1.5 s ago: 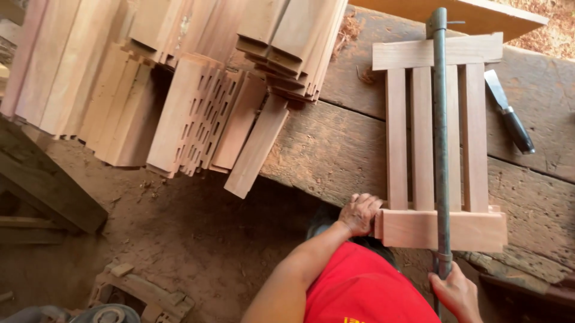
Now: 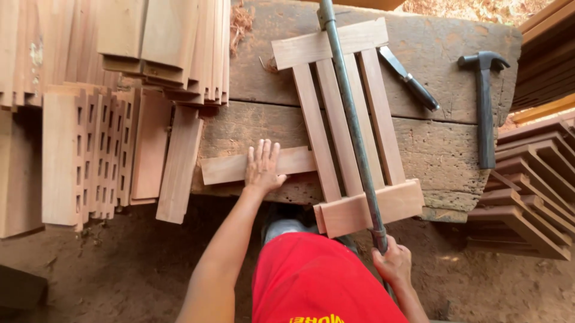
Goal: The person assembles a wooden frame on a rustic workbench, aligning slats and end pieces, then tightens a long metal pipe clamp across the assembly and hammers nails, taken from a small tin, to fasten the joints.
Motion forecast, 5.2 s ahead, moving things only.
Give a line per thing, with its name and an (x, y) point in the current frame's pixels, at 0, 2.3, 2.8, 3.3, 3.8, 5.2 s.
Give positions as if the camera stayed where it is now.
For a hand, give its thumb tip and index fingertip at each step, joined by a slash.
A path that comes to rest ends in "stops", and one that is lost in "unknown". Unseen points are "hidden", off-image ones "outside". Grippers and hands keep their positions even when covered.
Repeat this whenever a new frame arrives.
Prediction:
slatted wooden frame: (342, 128) (352, 125) (343, 127) (343, 130) (341, 130) (357, 121)
long metal pipe clamp: (358, 144) (366, 134) (364, 146) (363, 156) (361, 156) (371, 146)
claw hammer: (484, 99) (484, 99) (484, 99) (484, 99) (484, 99) (498, 95)
short wooden plank: (259, 165) (294, 91) stops
short wooden plank: (180, 164) (181, 152) (285, 189) (337, 183) (359, 191) (375, 185)
left hand: (285, 174)/(276, 143) (192, 168)/(163, 164) (280, 202)/(278, 175) (304, 201)/(305, 175) (311, 217)/(311, 192) (399, 237)/(406, 213)
right hand: (376, 251)/(382, 239) (375, 238)/(373, 223) (382, 254)/(390, 251) (383, 255)/(388, 252) (381, 249)/(384, 246) (493, 143)/(520, 134)

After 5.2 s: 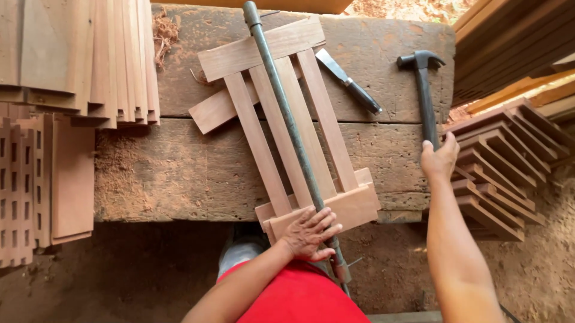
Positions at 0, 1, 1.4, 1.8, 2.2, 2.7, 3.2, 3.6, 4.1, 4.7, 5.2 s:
slatted wooden frame: (286, 133) (293, 131) (293, 137) (293, 134) (290, 135) (293, 136) (290, 130) (282, 134) (282, 130) (277, 127) (274, 130)
long metal pipe clamp: (303, 157) (310, 151) (314, 157) (315, 156) (312, 154) (315, 157) (312, 149) (306, 150) (301, 146) stops
claw hammer: (425, 97) (391, 215) (379, 220) (382, 215) (378, 215) (373, 218) (360, 215) (358, 213) (317, 232) (312, 225) (303, 230)
left hand: (335, 249)/(340, 223) (325, 238)/(344, 223) (323, 232)/(346, 221) (325, 232)/(346, 222) (324, 233)/(346, 223) (323, 235)/(345, 222) (322, 234)/(342, 223) (316, 233)/(337, 222) (286, 243)/(252, 200) (277, 240)/(252, 197) (277, 243)/(251, 197)
right hand: (425, 144)/(448, 134) (385, 234)/(386, 228) (374, 222)/(382, 224) (378, 220)/(384, 223) (372, 223)/(382, 224) (366, 226)/(376, 229) (354, 228)/(367, 228) (353, 227)/(363, 227) (311, 249)/(313, 250) (302, 232)/(307, 238) (293, 239)/(301, 241)

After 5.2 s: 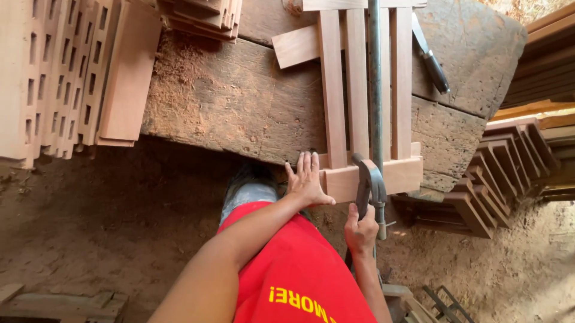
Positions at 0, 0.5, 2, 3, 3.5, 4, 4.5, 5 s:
slatted wooden frame: (359, 92) (355, 90) (411, 78) (392, 101) (394, 101) (411, 96) (401, 101) (402, 93)
long metal pipe clamp: (376, 115) (376, 115) (374, 111) (368, 138) (363, 139) (379, 136) (380, 136) (364, 125)
claw hammer: (364, 197) (370, 197) (460, 163) stops
left hand: (333, 205)/(313, 155) (330, 203)/(312, 154) (378, 186)/(403, 179) (347, 207)/(382, 198) (358, 206)/(387, 199) (388, 190)/(402, 155) (432, 39)/(416, 8) (419, 35)/(420, 3)
right hand: (354, 203)/(358, 207) (362, 205)/(357, 214) (386, 270)/(386, 267) (377, 290)/(386, 296) (364, 297)/(365, 292) (369, 277)/(394, 279) (377, 283)/(385, 280) (347, 296)/(345, 286)

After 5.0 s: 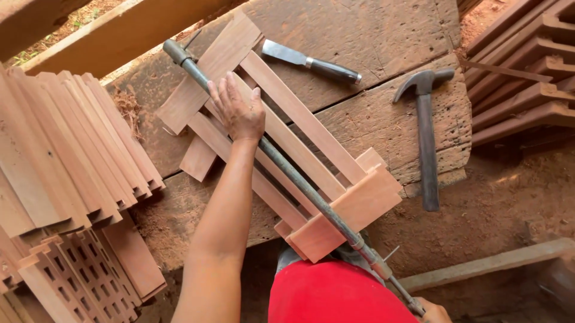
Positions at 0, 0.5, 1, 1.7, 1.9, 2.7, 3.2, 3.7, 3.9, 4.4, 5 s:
slatted wooden frame: (287, 144) (276, 144) (274, 145) (281, 151) stops
long metal pipe clamp: (295, 174) (284, 168) (281, 166) (286, 175) (288, 174) (289, 173) (293, 171) (291, 169) (291, 173) (291, 170) (292, 165)
claw hammer: (426, 136) (426, 136) (420, 131) (387, 199) (380, 198) (365, 206) (331, 229) (328, 227) (329, 232) (318, 238) (327, 239)
left hand: (256, 91)/(228, 75) (249, 97)/(228, 80) (246, 97)/(232, 81) (242, 104)/(229, 84) (240, 102)/(228, 83) (243, 99)/(228, 81) (245, 98)/(229, 78) (248, 99)/(232, 79) (246, 98)/(231, 80) (247, 98)/(233, 79) (255, 95)/(241, 77)
right hand: (414, 314)/(409, 302) (426, 202)/(440, 190) (418, 158)/(419, 156) (383, 210)/(386, 200) (377, 212)/(379, 198) (364, 220)/(375, 216) (325, 245)/(332, 238) (321, 240)/(330, 239) (321, 243)/(328, 239) (315, 253)/(321, 249) (321, 260)/(326, 254)

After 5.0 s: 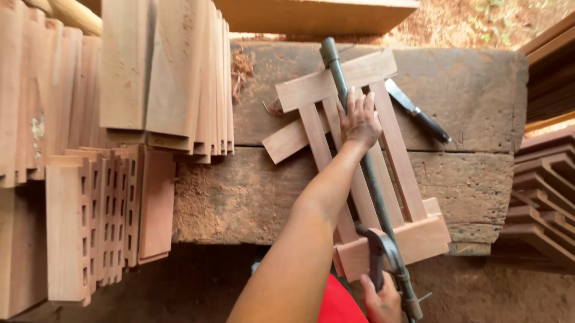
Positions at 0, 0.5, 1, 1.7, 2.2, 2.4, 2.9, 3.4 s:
slatted wooden frame: (373, 166) (374, 170) (368, 154) (362, 150) (366, 155) (367, 152) (367, 152) (364, 166)
long metal pipe clamp: (373, 184) (377, 196) (376, 185) (372, 178) (370, 181) (370, 181) (365, 180) (371, 194)
claw hammer: (377, 262) (416, 293) (420, 249) (392, 121) (404, 138) (397, 148) (355, 144) (481, 226)
left hand: (374, 112)/(370, 94) (371, 109)/(372, 101) (380, 162)/(347, 133) (374, 163)/(348, 141) (375, 162)/(345, 136) (375, 161)/(344, 135) (355, 159)/(349, 141) (374, 166)/(344, 141)
right hand: (365, 280)/(368, 277) (399, 270)/(394, 270) (409, 271)/(409, 270) (392, 141)/(398, 138) (399, 151)/(403, 152) (391, 159)/(395, 155) (354, 167)/(362, 158) (471, 245)/(480, 245)

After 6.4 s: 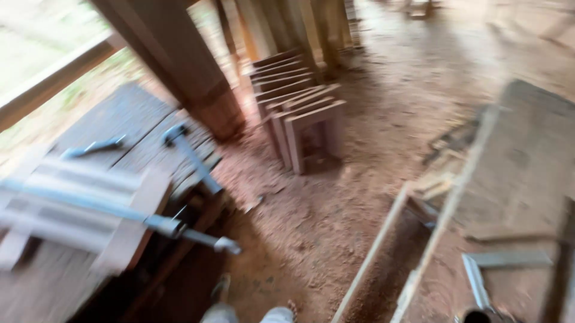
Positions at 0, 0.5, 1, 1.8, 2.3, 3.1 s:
claw hammer: (191, 157) (191, 157) (191, 157) (191, 157) (197, 182) (194, 185)
small round tin of nails: (478, 318) (319, 310) (227, 306) (54, 308) (70, 303) (70, 303)

